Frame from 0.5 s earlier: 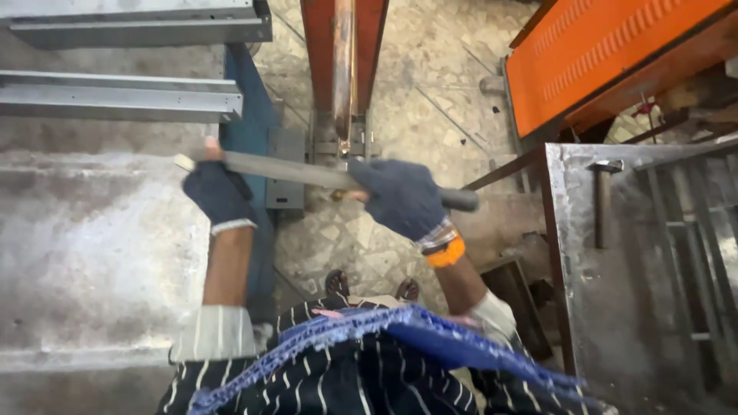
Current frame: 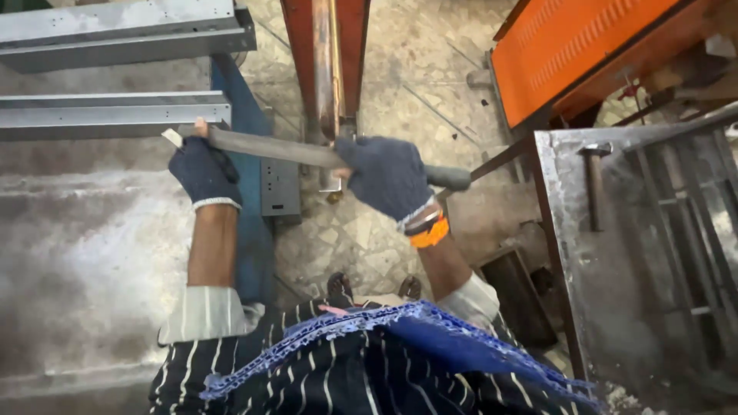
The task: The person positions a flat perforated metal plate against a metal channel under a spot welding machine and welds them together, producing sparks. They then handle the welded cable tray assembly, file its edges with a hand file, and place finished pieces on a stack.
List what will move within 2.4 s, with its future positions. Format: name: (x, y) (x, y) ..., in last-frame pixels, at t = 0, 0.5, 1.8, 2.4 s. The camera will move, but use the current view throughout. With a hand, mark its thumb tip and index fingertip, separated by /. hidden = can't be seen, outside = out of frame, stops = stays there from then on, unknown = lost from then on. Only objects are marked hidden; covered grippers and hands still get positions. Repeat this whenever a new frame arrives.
long metal hand file with dark handle: (330, 157) (379, 137) (575, 200) (569, 201)
small flat metal strip: (173, 138) (208, 123) (450, 181) (446, 174)
left hand: (196, 119)/(211, 143) (276, 138)/(283, 169) (468, 191)/(467, 206) (461, 176)/(464, 190)
right hand: (354, 171)/(345, 147) (393, 154)/(399, 121) (572, 208)/(578, 206) (539, 191)/(546, 178)

